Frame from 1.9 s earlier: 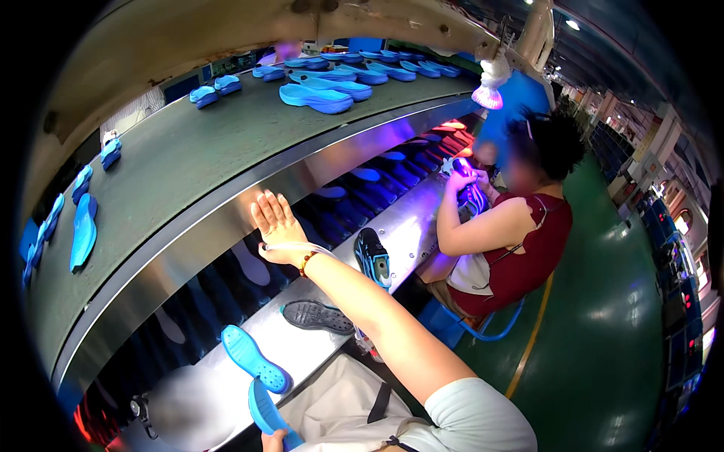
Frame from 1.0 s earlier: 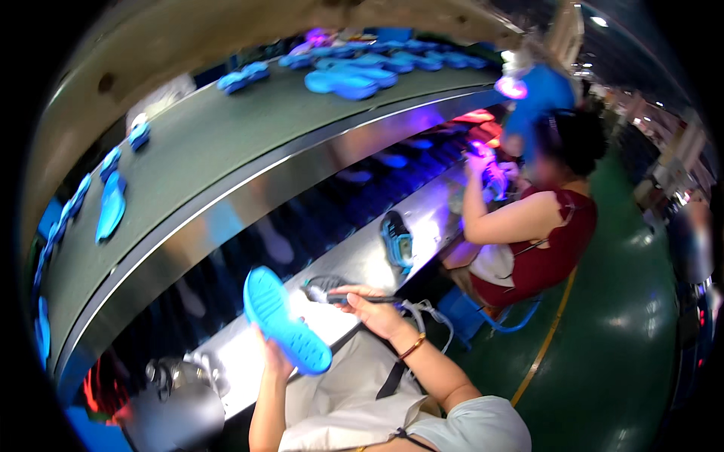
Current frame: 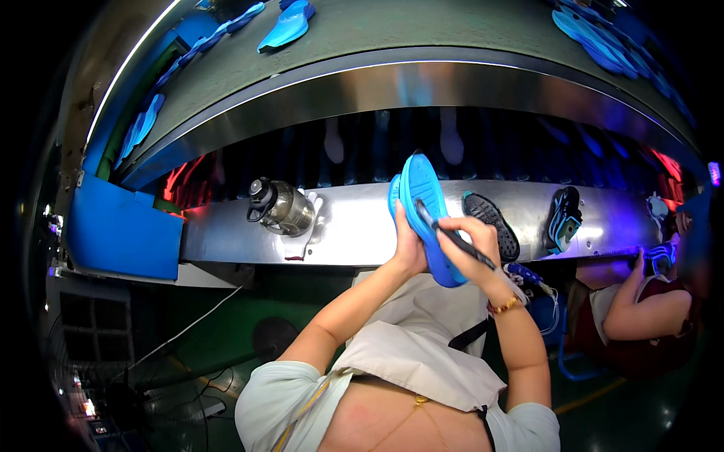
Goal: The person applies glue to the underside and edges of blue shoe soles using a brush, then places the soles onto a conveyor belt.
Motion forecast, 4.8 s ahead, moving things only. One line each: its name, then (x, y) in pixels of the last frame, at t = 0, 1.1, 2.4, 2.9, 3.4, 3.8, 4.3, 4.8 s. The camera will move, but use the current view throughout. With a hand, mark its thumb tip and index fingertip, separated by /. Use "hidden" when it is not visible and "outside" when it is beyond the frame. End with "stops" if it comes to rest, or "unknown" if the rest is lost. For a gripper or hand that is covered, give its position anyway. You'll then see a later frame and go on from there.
black-handled glue brush: (450, 235) (466, 261) (467, 264) (478, 271) (497, 271) (483, 266) (473, 267) (461, 302)
blue shoe sole: (433, 220) (416, 210) (444, 172) (461, 240) (437, 242) (413, 224) (416, 228) (398, 205)
left hand: (397, 204)/(440, 200) (363, 202)/(435, 191) (395, 196)/(440, 186) (434, 224)/(454, 234) (401, 211)/(424, 229) (371, 188)/(424, 191) (375, 191)/(433, 191) (343, 174)/(415, 167)
right hand: (446, 235)/(447, 223) (467, 263)/(461, 250) (466, 273)/(460, 256) (479, 284)/(469, 271) (489, 284)/(479, 269) (481, 274)/(477, 257) (456, 281)/(453, 269) (458, 304)/(451, 292)

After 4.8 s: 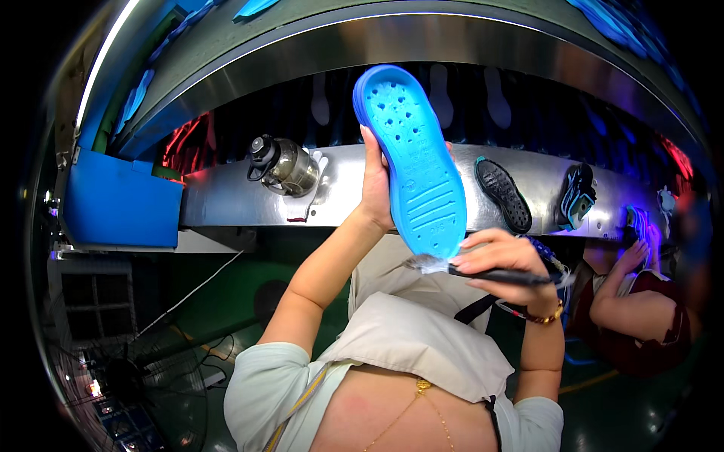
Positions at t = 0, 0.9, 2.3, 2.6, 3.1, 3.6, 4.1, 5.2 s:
black-handled glue brush: (477, 272) (483, 235) (477, 230) (484, 207) (503, 183) (442, 233) (506, 206) (506, 225)
blue shoe sole: (414, 164) (451, 126) (461, 199) (458, 191) (445, 198) (432, 188) (444, 200) outside
left hand: (355, 128)/(433, 125) (404, 138)/(445, 130) (424, 177)/(452, 189) (422, 177)/(452, 187) (415, 185)/(439, 186) (399, 180)/(426, 183) (403, 192)/(433, 189) outside
right hand: (474, 274)/(468, 260) (488, 238)/(487, 220) (490, 235)/(479, 222) (490, 206)/(482, 199) (491, 182)/(494, 169) (440, 236)/(439, 219) (505, 203)/(501, 191) (524, 231)/(511, 220)

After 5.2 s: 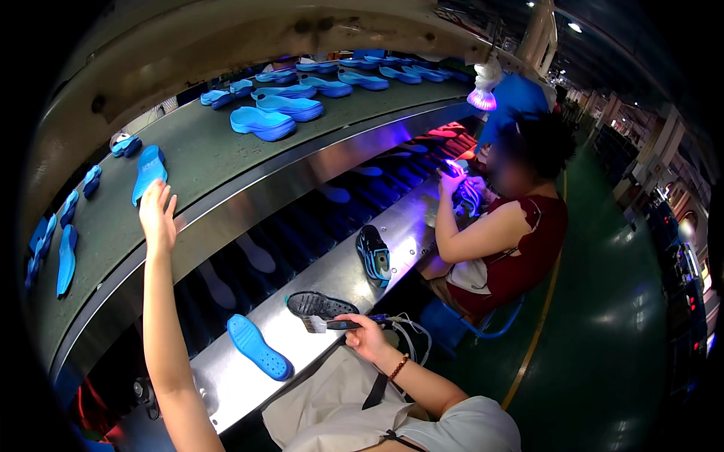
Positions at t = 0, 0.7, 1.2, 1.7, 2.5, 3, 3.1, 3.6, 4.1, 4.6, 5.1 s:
black-handled glue brush: (337, 324) (320, 329) (332, 323) (328, 323) (315, 322) stops
blue shoe sole: (149, 173) (136, 181) stops
left hand: (156, 187)/(162, 182) (206, 184)/(202, 188) (215, 186)/(210, 193) (215, 186)/(210, 193) (221, 188)/(218, 193) (222, 186)/(219, 194) (222, 187)/(219, 194) (222, 186)/(220, 193) (225, 186)/(224, 193) (226, 184)/(224, 190) (230, 181)/(227, 187)
right hand: (352, 316)/(337, 318) (334, 321)/(321, 324) (344, 316)/(332, 317) (340, 314)/(328, 315) (327, 315)/(317, 318) stops

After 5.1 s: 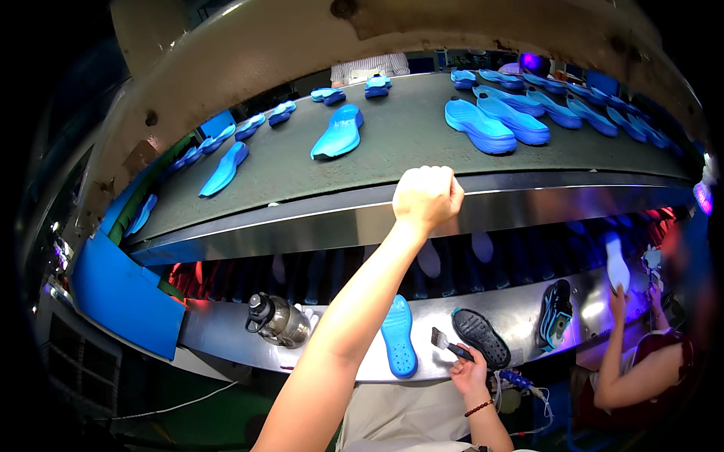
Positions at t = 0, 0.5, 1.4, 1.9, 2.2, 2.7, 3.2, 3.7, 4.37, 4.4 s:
black-handled glue brush: (455, 348) (467, 337) (483, 365) (486, 358) (492, 353) (514, 342) (459, 344) (434, 350) (429, 384) (441, 379)
blue shoe sole: (338, 133) (338, 133) (333, 134) (319, 149) stops
blue shoe sole: (480, 127) (480, 127) (480, 127) (480, 127) (447, 137) (402, 383) (424, 374) (427, 365) (418, 364) (417, 366)
left hand: (450, 180)/(445, 185) (453, 182)/(450, 186) (333, 155)/(288, 147) (482, 136)/(462, 102) (477, 159)/(455, 152) (379, 373)/(426, 369) (385, 344)/(443, 353) (396, 345)/(433, 341) (373, 336)/(429, 337) (376, 336)/(431, 339)
right hand: (473, 349)/(462, 346) (483, 338)/(472, 334) (500, 371)/(490, 363) (504, 360)/(490, 353) (510, 361)/(502, 351) (525, 355)/(523, 344) (468, 345)/(463, 335) (427, 350)/(429, 341) (427, 386)/(422, 375) (433, 377)/(428, 367)

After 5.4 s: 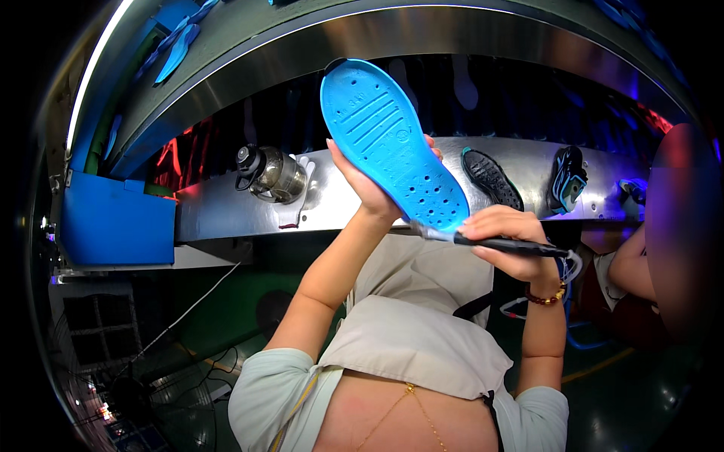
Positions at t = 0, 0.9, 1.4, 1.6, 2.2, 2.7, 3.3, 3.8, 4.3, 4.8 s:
black-handled glue brush: (481, 241) (477, 231) (500, 253) (496, 261) (471, 220) (463, 218) (468, 225) (450, 242) (451, 269) (477, 267)
blue shoe sole: (391, 147) (470, 171) (447, 220) (440, 220) (418, 204) (405, 193) (384, 149) (410, 129) (442, 151) (440, 229)
left hand: (326, 143)/(412, 119) (419, 168)/(455, 171) (429, 195)/(442, 210) (414, 196)/(432, 207) (365, 168)/(433, 164) (349, 161)/(419, 146) (335, 140)/(401, 125) (366, 152)/(414, 135) (386, 145)/(430, 146) (427, 194)/(438, 212)
right hand: (480, 242)/(473, 229) (474, 254)/(464, 235) (494, 266)/(481, 254) (491, 265)/(481, 251) (472, 223)/(468, 209) (456, 230)/(450, 215) (477, 232)/(469, 216) (453, 244)/(447, 225) (455, 268)/(445, 254) (476, 269)/(462, 262)

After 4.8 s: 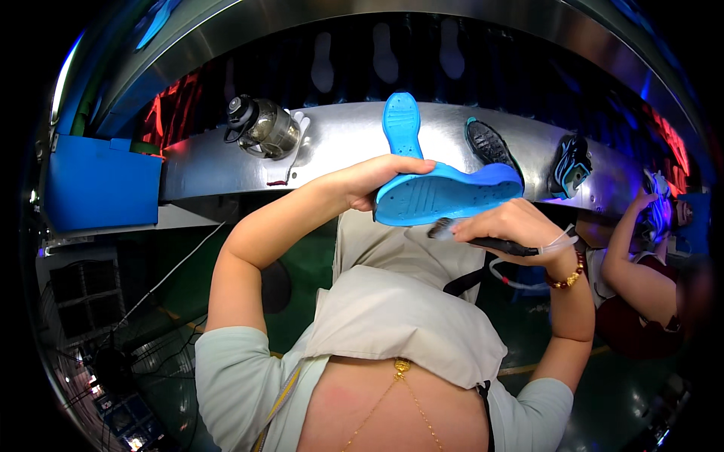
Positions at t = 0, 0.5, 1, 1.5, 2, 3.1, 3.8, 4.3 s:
black-handled glue brush: (481, 240) (501, 204) (461, 179) (467, 156) (512, 188) (530, 188) (484, 162) (475, 146)
blue shoe sole: (447, 194) (430, 179) (448, 147) (435, 159) (414, 44) outside stops
blue shoe sole: hidden hidden hidden hidden outside outside (442, 174) (447, 183)
left hand: (435, 156)/(442, 177) (410, 154)/(421, 168) (406, 135)/(435, 146) (415, 145)/(437, 150) (327, 51)/(393, 38) outside (391, 146)/(460, 166) (409, 156)/(460, 170)
right hand: (479, 242)/(465, 232) (498, 214)/(489, 200) (466, 182)/(456, 172) (454, 156)/(467, 136) (552, 192)/(524, 175) (531, 196)/(534, 182) (492, 166)/(488, 155) (465, 144)/(466, 138)

